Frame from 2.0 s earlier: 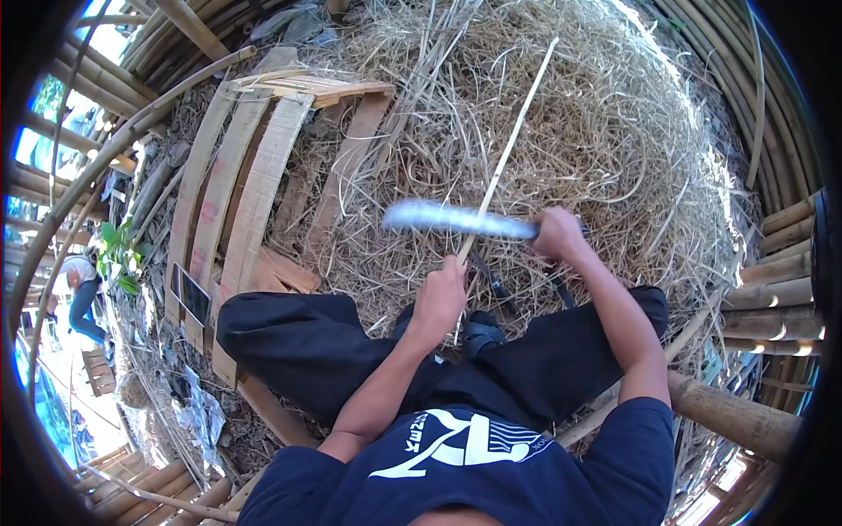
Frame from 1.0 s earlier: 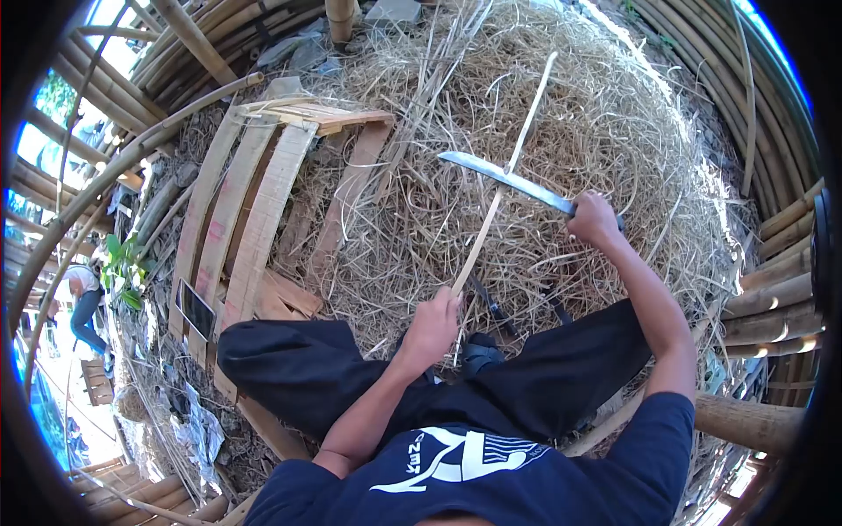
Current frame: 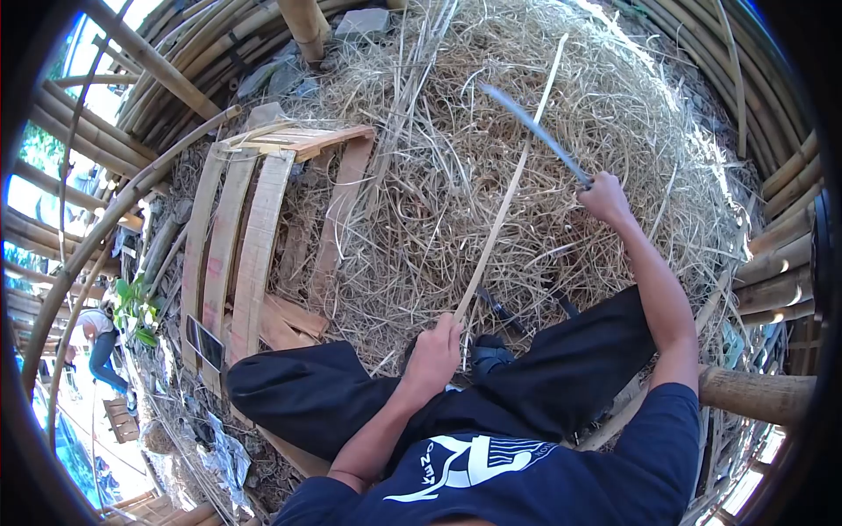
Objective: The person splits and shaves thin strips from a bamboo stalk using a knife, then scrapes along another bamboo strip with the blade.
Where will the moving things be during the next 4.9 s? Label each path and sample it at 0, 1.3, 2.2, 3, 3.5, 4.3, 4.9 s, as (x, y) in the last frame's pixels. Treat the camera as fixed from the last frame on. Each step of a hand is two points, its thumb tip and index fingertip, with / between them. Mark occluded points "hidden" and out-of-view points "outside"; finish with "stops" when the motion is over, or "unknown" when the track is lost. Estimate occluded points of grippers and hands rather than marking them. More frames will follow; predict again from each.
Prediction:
long steel knife: (547, 139) (481, 280) (549, 210) (478, 214) (494, 196) (494, 199) (483, 232)
thin pale bamboo strip: (514, 180) (486, 193) (473, 193) (481, 193) (481, 189) (484, 197) (490, 195)
left hand: (458, 324)/(452, 326) (460, 310)/(456, 307) (454, 307)/(447, 312) (456, 305)/(449, 302) (455, 301)/(453, 303) (459, 304)/(452, 303) (462, 307)/(454, 304)
right hand: (579, 195)/(586, 196) (540, 277)/(543, 269) (546, 216)/(555, 229) (510, 257)/(528, 260) (527, 229)/(544, 243) (525, 228)/(550, 240) (517, 248)/(543, 250)

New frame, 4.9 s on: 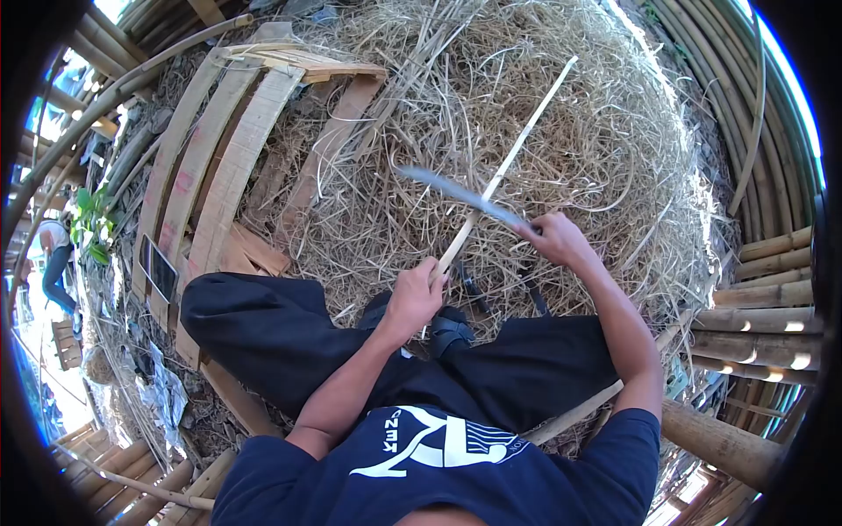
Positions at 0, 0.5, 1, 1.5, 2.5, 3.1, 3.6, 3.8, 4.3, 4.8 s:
long steel knife: (482, 204) (468, 222) (461, 233) (469, 222) (474, 224) (472, 218) (453, 243) (493, 192) (506, 179) (501, 181)
left hand: (445, 275)/(437, 270) (445, 274)/(437, 271) (443, 274)/(436, 268) (452, 272)/(447, 250) (455, 281)/(452, 253) (451, 279)/(450, 251) (447, 283)/(439, 287) stops
right hand: (514, 230)/(535, 238) (511, 239)/(533, 242) (506, 245)/(530, 243) (514, 238)/(533, 240) (516, 230)/(538, 229) (502, 237)/(525, 240) (491, 259)/(518, 259) (520, 225)/(545, 236) (530, 208)/(554, 223) (530, 205)/(558, 227)

